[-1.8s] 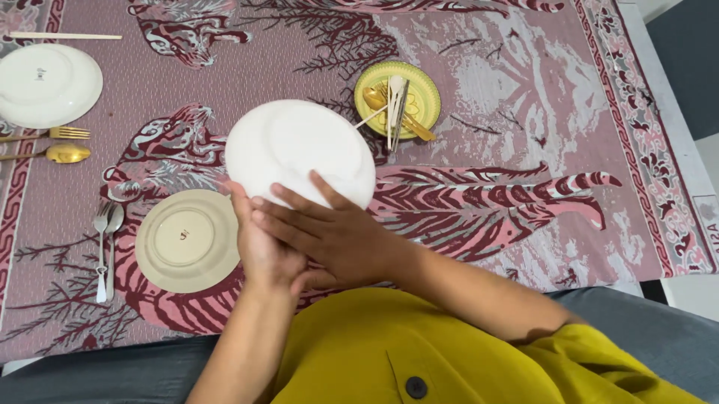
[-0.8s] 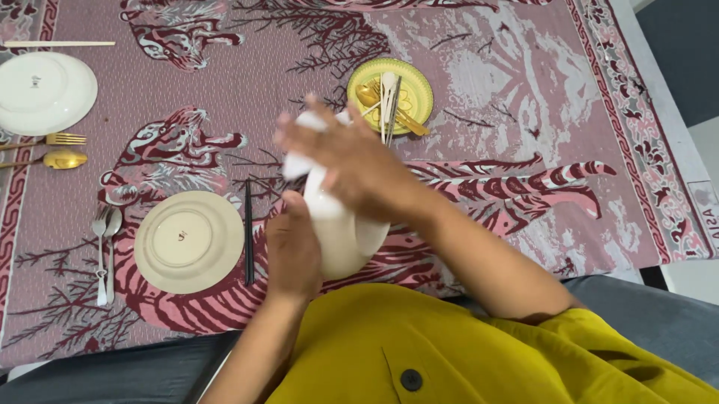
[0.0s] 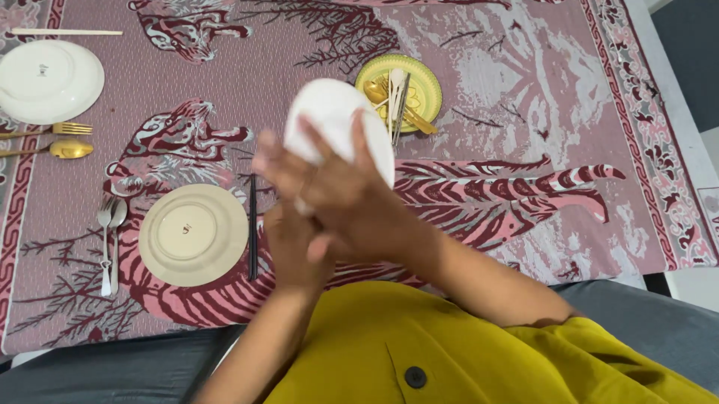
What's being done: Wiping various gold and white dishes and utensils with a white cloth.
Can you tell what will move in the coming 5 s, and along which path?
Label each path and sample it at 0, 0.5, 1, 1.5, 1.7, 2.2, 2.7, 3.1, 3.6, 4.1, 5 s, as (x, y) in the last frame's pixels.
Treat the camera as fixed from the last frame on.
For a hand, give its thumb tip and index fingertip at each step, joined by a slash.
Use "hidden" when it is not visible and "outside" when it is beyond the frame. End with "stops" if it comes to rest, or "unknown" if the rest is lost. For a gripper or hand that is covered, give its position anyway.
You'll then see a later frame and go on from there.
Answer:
yellow floral plate with white underside: (339, 146) (355, 190) (346, 202) (350, 206) (350, 206) (350, 200) (349, 194) (349, 196) (352, 195) (349, 197) (341, 196)
white cloth: (334, 130) (381, 187) (400, 211) (351, 179) (347, 187) (359, 227) (332, 191) (373, 226) (326, 197) (347, 215) (365, 195)
left hand: (333, 222)/(288, 164) (378, 268)/(362, 233) (336, 249)/(337, 236) (329, 186)/(329, 157) (317, 182)/(312, 160) (311, 182)/(319, 169) (312, 184)/(316, 168) (313, 183)/(317, 168) (315, 187)/(318, 169) (329, 192)/(316, 164) (354, 214)/(364, 205)
right hand: (293, 263)/(259, 169) (402, 153)/(379, 153) (383, 198)/(384, 200) (345, 206)/(348, 172) (343, 220)/(343, 187) (360, 261)/(357, 236) (322, 242)/(320, 209) (383, 235)/(379, 238) (330, 238)/(331, 223) (366, 227)/(353, 218) (397, 175)/(391, 168)

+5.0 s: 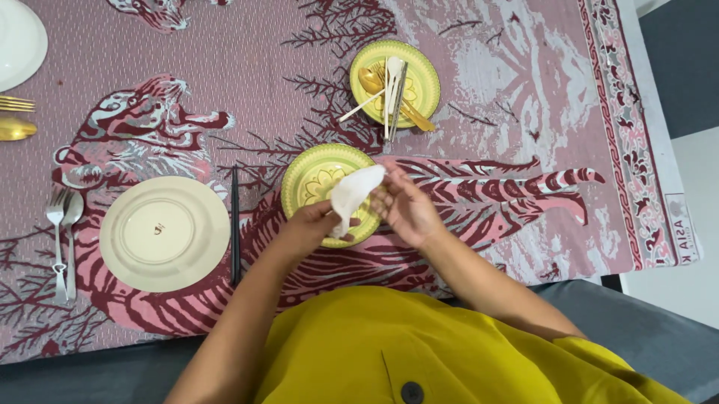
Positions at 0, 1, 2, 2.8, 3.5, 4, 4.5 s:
white cloth: (354, 193) (332, 200) (348, 152) (354, 177) (354, 233) (353, 188) (315, 172)
left hand: (342, 214)/(352, 203) (325, 200)/(315, 180) (284, 194)/(283, 172) (284, 193)/(288, 171) (290, 197)/(286, 174) (288, 197)/(287, 174) (283, 197)/(291, 176)
right hand: (391, 174)/(384, 165) (375, 183)/(363, 170) (337, 204)/(344, 162) (344, 214)/(347, 182) (352, 237)/(355, 226) (341, 202)/(351, 170) (310, 202)/(306, 165)

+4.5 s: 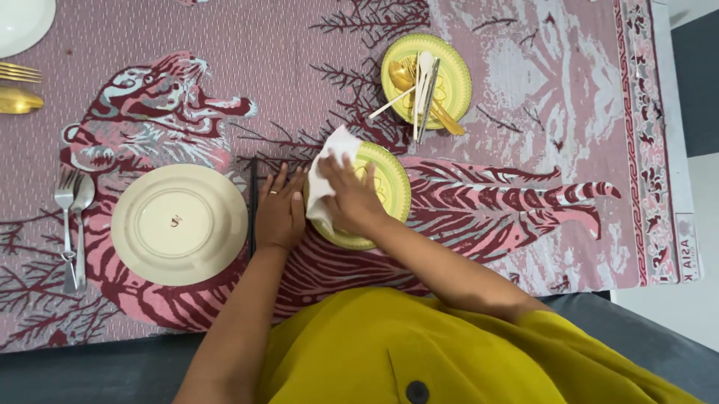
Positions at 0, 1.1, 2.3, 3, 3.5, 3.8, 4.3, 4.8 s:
white cloth: (331, 168) (349, 149) (388, 215) (377, 205) (356, 232) (380, 159) (351, 236) (336, 148)
right hand: (325, 199)/(322, 161) (338, 186)/(336, 152) (370, 247)/(371, 214) (359, 239)/(361, 207) (341, 271)/(343, 234) (350, 198)/(363, 159) (360, 263)/(344, 238) (324, 196)/(323, 155)

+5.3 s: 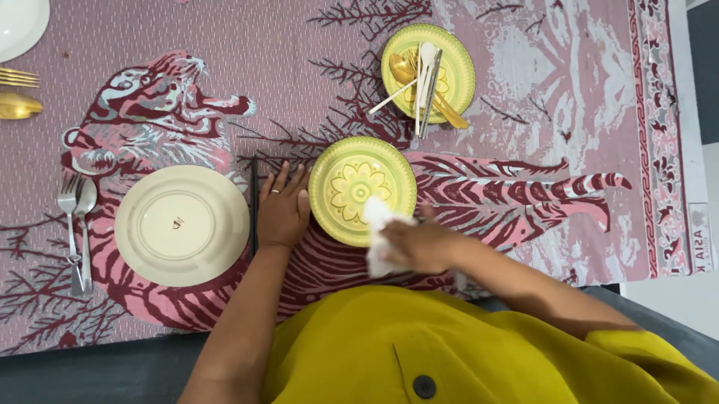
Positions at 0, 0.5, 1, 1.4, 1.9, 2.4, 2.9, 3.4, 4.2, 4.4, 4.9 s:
white cloth: (381, 233) (337, 160) (409, 175) (355, 226) (344, 196) (363, 167) (400, 187) (331, 237) (371, 199) (369, 175) (382, 243)
right hand: (377, 260)/(370, 233) (326, 201)/(328, 163) (382, 216)/(393, 184) (343, 257)/(339, 220) (333, 242)/(332, 200) (339, 207)/(347, 167) (378, 229)/(382, 198) (337, 270)/(324, 230) (386, 196)/(387, 169) (358, 212)/(359, 174) (383, 239)/(373, 240)

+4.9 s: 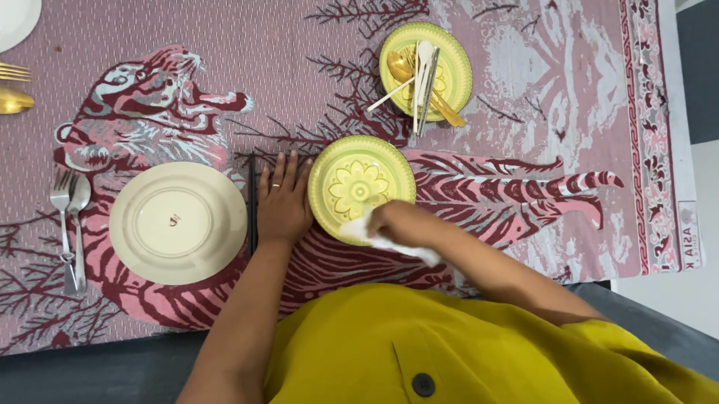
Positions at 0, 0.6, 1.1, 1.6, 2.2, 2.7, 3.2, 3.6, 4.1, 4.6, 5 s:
yellow floral plate with white underside: (362, 190) (360, 191) (358, 191) (359, 191) (358, 189) (360, 193) (361, 190) (361, 192) (367, 191) (343, 171) (348, 150)
white cloth: (380, 237) (378, 234) (345, 186) (311, 186) (370, 239) (336, 134) (350, 249) (383, 180) (374, 166) (380, 160) (362, 201)
left hand: (310, 188)/(309, 160) (307, 189)/(306, 161) (305, 189)/(304, 162) (307, 191)/(302, 164) (306, 188)/(303, 160) (306, 190)/(305, 162) (307, 189)/(305, 162) (305, 188)/(307, 174) (333, 204)/(317, 170) (306, 195)/(287, 140) (293, 188)/(274, 128)
right hand: (381, 233)/(371, 235) (356, 230)/(348, 228) (338, 181)/(331, 177) (321, 177)/(314, 168) (371, 240)/(362, 235) (343, 151)/(339, 143) (370, 264)/(357, 264) (374, 202)/(366, 186) (347, 197)/(355, 162) (370, 201)/(370, 162) (368, 239)/(343, 215)

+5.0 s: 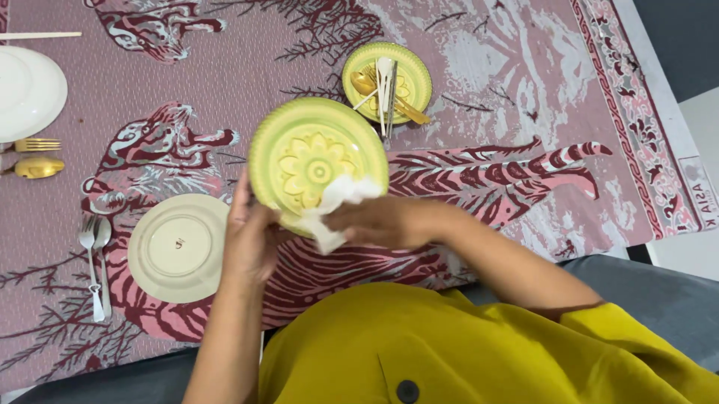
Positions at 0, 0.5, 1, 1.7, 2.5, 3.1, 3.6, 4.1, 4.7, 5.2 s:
yellow floral plate with white underside: (318, 167) (314, 162) (322, 169) (358, 177) (315, 172) (342, 189) (318, 186) (320, 174) (320, 172) (326, 183)
white cloth: (337, 209) (342, 202) (341, 206) (308, 143) (342, 169) (334, 120) (326, 208) (386, 112) (361, 111) (344, 109)
left hand: (274, 206)/(254, 161) (273, 213)/(243, 163) (276, 214)/(251, 164) (298, 221)/(284, 169) (270, 221)/(245, 164) (287, 226)/(272, 171) (240, 179)/(261, 180) (225, 186)/(269, 172) (260, 189)/(294, 184) (272, 190)/(307, 191)
right hand: (345, 240)/(325, 225) (349, 257)/(328, 213) (346, 268)/(324, 214) (311, 232)/(298, 159) (339, 216)/(330, 174) (322, 204)/(311, 135) (347, 240)/(348, 225) (388, 120)/(365, 121) (327, 194)/(303, 161) (340, 149)/(341, 114)

